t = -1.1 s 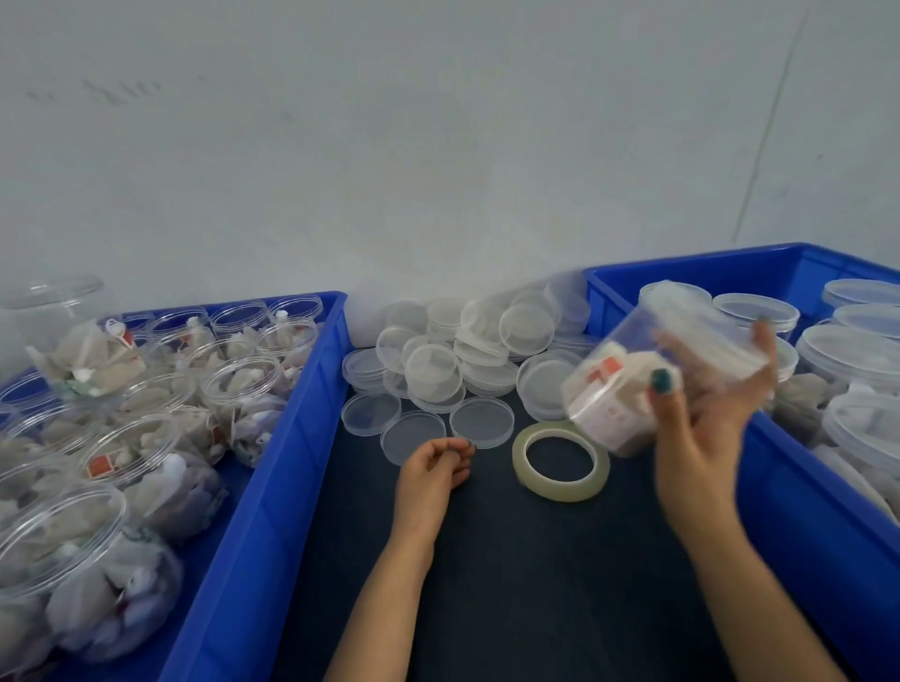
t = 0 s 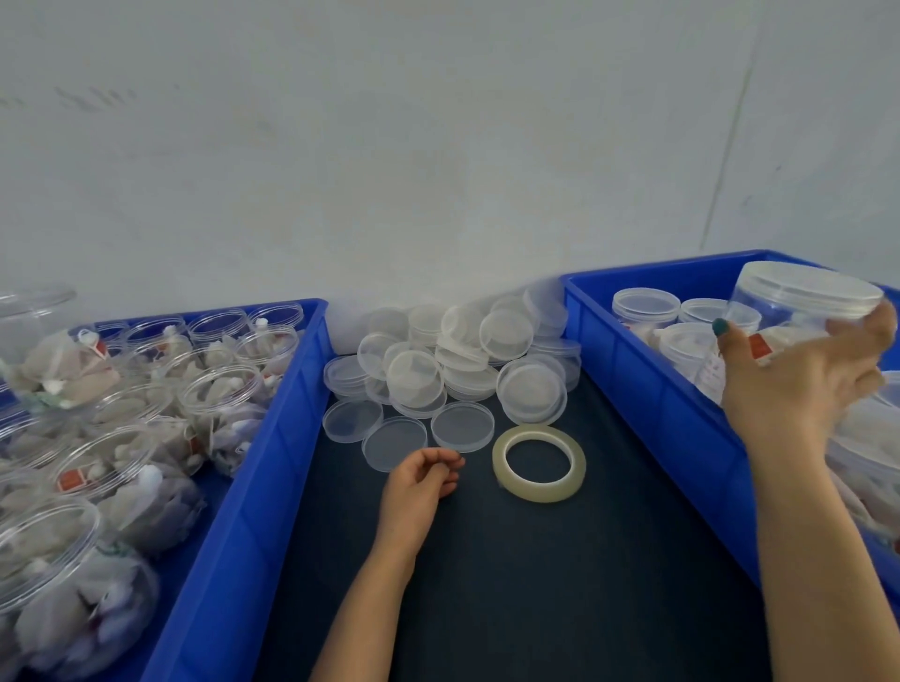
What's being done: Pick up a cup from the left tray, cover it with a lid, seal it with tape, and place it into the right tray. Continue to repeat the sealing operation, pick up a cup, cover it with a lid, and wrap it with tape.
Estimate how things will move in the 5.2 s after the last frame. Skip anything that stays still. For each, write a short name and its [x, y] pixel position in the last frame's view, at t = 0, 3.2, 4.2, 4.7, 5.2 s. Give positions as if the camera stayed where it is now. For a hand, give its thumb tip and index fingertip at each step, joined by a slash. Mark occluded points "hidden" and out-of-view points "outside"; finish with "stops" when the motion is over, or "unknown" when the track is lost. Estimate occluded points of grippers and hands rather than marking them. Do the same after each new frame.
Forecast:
clear plastic cup of sachets: [780, 342] [844, 474] hidden hidden hidden
clear plastic cup of sachets: [65, 591] [426, 488] [459, 484] stops
round translucent plastic lid: [532, 388] [532, 388] [528, 386] [534, 359] [443, 439]
left hand: [442, 467]/[457, 458] [458, 465]/[405, 407] [491, 466]/[455, 407] [500, 465]/[439, 388] [493, 468]/[413, 394]
right hand: [721, 328]/[868, 303] [423, 506]/[443, 425] [489, 417]/[541, 352] [500, 366]/[543, 323] [423, 478]/[410, 410]

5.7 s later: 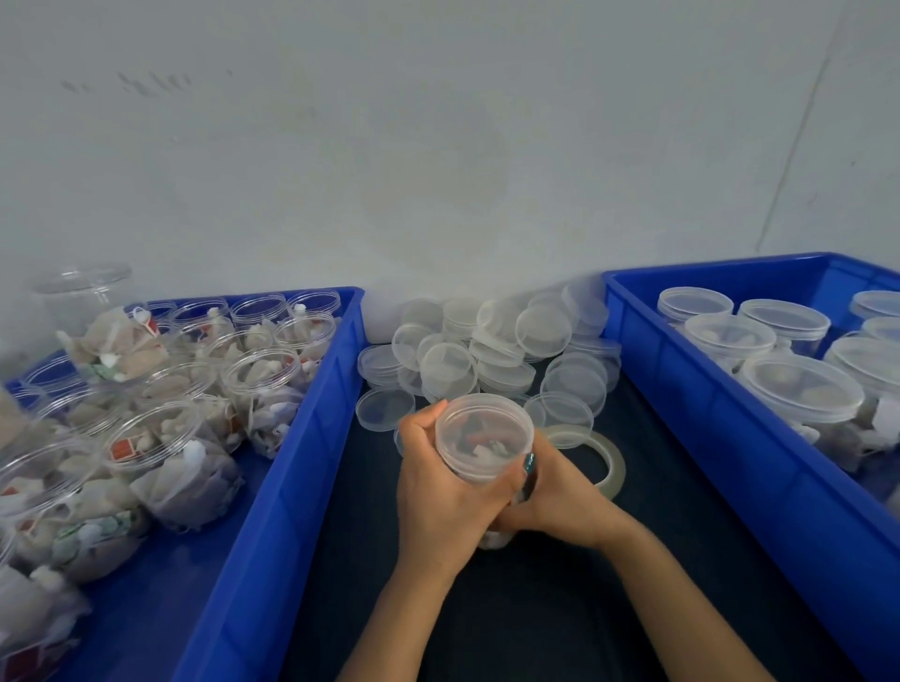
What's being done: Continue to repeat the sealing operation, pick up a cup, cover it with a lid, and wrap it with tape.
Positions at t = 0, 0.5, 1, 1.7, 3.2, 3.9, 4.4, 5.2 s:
clear plastic cup of sachets: [488, 478] [483, 456] [492, 449] [487, 452] [475, 469] [484, 499] [493, 481] [491, 482]
round translucent plastic lid: [484, 433] [458, 425] [452, 431] [441, 435] [446, 432] [471, 442] [489, 431] [486, 432]
roll of clear yellowish tape: [578, 463] [578, 463] [578, 463] [578, 463] [578, 463] [578, 463] [573, 454] [538, 426]
left hand: [528, 474]/[452, 408] [481, 434]/[450, 383] [473, 422]/[447, 407] [464, 414]/[454, 402] [487, 442]/[453, 385] [514, 478]/[475, 399] [511, 463]/[473, 397] [482, 440]/[478, 443]
right hand: [483, 524]/[479, 420] [446, 496]/[490, 390] [487, 481]/[502, 399] [484, 465]/[487, 413] [439, 516]/[469, 410] [461, 533]/[464, 439] [562, 477]/[568, 476] [526, 473]/[524, 454]

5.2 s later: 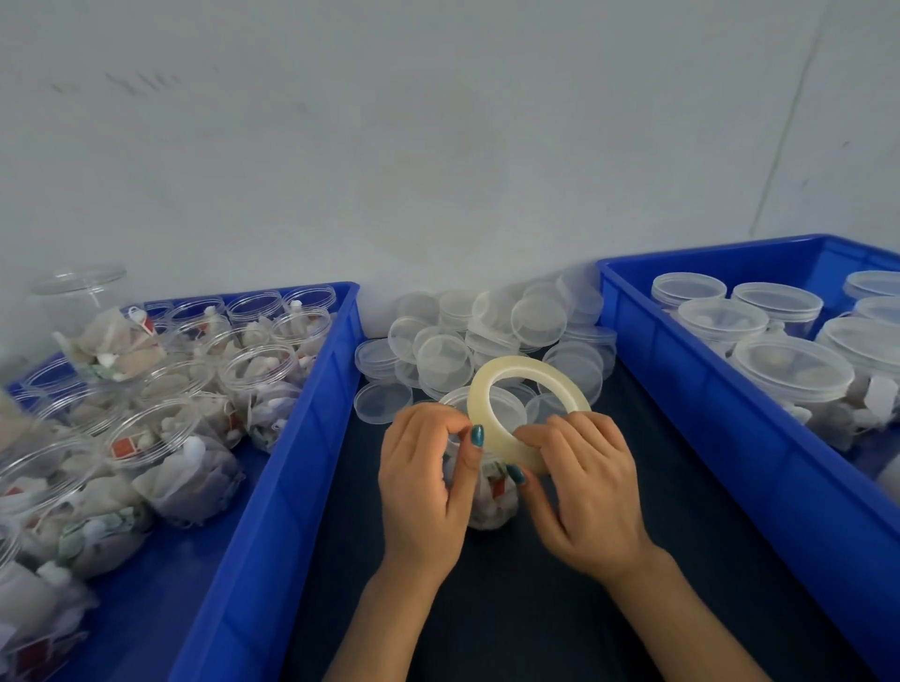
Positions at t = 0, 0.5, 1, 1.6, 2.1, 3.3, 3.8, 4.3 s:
roll of clear yellowish tape: [529, 412] [556, 397] [569, 400] [584, 402] [570, 400] stops
left hand: [475, 428]/[472, 431] [509, 456]/[462, 433] [504, 449]/[484, 467] [441, 469]/[421, 484] [470, 467]/[430, 407] [555, 448]/[503, 367] [537, 467]/[498, 335] [528, 451]/[498, 358]
right hand: [519, 459]/[517, 440] [538, 432]/[540, 417] [556, 438]/[573, 425] [557, 425]/[591, 430] [543, 422]/[560, 418] [567, 436]/[564, 429] [551, 432]/[563, 432] [564, 430]/[566, 436]

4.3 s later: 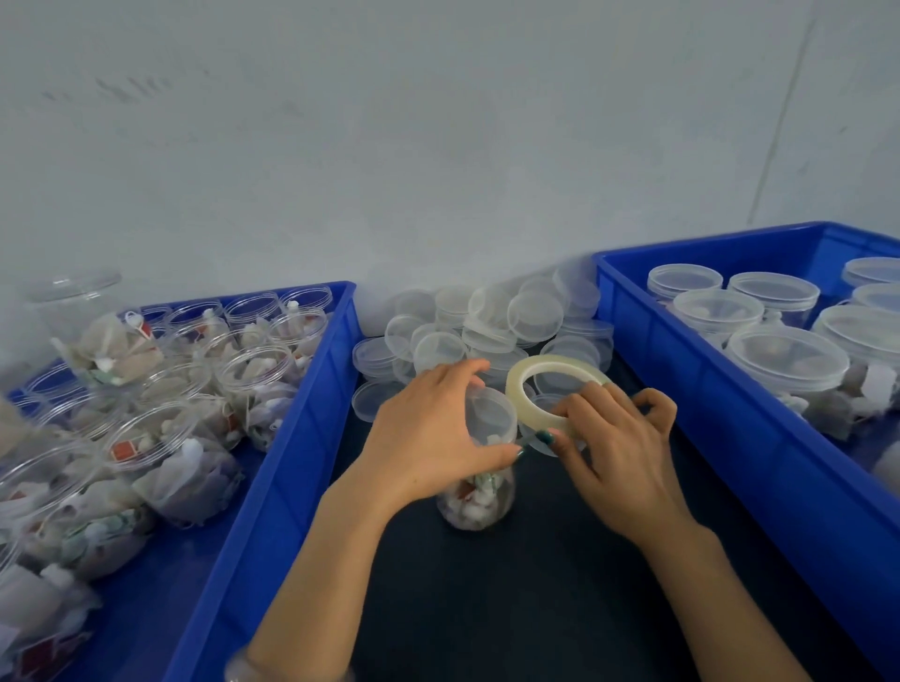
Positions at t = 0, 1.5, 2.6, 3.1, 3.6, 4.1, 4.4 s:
clear plastic cup of sachets: [475, 470] [479, 470] [485, 474] [488, 489] [494, 485] [491, 478] [498, 479]
round translucent plastic lid: [472, 419] [477, 420] [478, 418] [475, 434] [488, 427] [487, 436] [497, 438]
roll of clear yellowish tape: [561, 397] [555, 395] [554, 369] [583, 324] [590, 422] [587, 432] [587, 432]
left hand: [521, 446]/[491, 355] [521, 447]/[496, 351] [534, 418]/[506, 387] [537, 441]/[515, 408] [540, 410]/[528, 414] [460, 418]/[486, 417] [453, 410]/[493, 409]
right hand: [557, 425]/[560, 431] [551, 427]/[550, 431] [533, 406]/[537, 401] [563, 340]/[567, 353] [572, 443]/[570, 443] [527, 448]/[532, 387] [473, 490]/[513, 394]

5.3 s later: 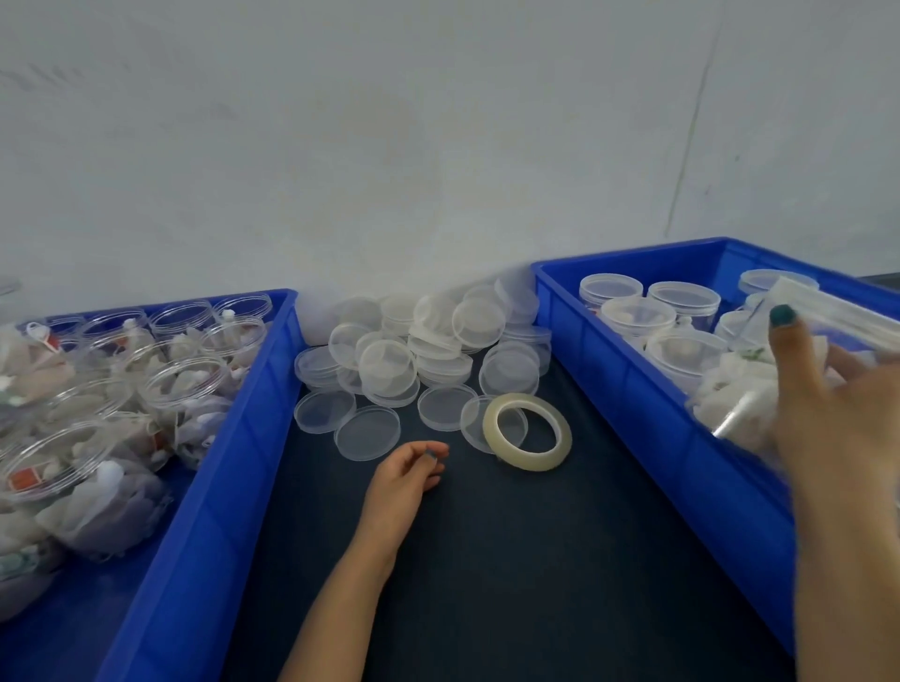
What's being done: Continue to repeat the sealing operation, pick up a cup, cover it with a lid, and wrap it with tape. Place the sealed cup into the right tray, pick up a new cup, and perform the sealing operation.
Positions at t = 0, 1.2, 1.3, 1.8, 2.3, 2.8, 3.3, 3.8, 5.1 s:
clear plastic cup of sachets: [787, 382] [723, 418] stops
clear plastic cup of sachets: [194, 412] [194, 412] [194, 412] [178, 407] [167, 377] [380, 445] [409, 460] [411, 462] [412, 452]
round translucent plastic lid: [835, 312] [725, 396] stops
round translucent plastic lid: [494, 425] [494, 425] [494, 425] [494, 425] [494, 425] [494, 425] [497, 416] [486, 364] [384, 414]
left hand: [428, 456]/[448, 449] [448, 509]/[458, 484] [456, 543]/[460, 503] [178, 420]/[186, 346] [172, 364]/[168, 374] [402, 417]/[402, 419] [446, 456]/[382, 389] [453, 455]/[378, 378] [422, 429]/[376, 404]
right hand: [791, 301]/[863, 320] [643, 409]/[693, 393] [562, 427]/[583, 400] [184, 446]/[191, 390] [170, 475]/[211, 390] [348, 504]/[393, 423] [472, 466]/[471, 435] [518, 369]/[520, 343] [393, 506]/[412, 408]

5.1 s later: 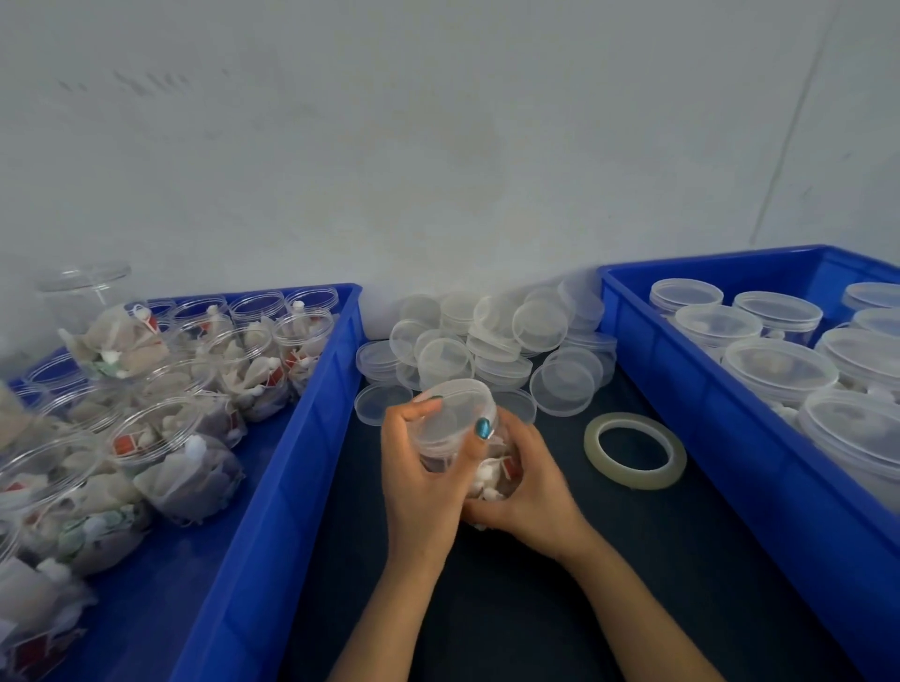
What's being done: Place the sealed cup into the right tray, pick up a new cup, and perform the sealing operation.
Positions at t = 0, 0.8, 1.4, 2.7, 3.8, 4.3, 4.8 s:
clear plastic cup of sachets: [475, 453] [492, 431] [466, 452] [484, 483] [497, 452] stops
round translucent plastic lid: [453, 413] [447, 413] [431, 416] [475, 436] [493, 412] stops
roll of clear yellowish tape: [634, 451] [634, 451] [634, 451] [631, 451] [561, 412] [557, 418] [584, 414]
left hand: [492, 431]/[443, 402] [444, 413]/[438, 374] [453, 408]/[441, 380] [532, 466]/[469, 391] [536, 442]/[520, 418] [511, 439]/[507, 431] [555, 462]/[510, 419]
right hand: [453, 505]/[476, 408] [483, 457]/[504, 385] [446, 499]/[472, 398] [579, 476]/[596, 410] [549, 462]/[524, 426] [542, 476]/[521, 433] [563, 466]/[550, 418]

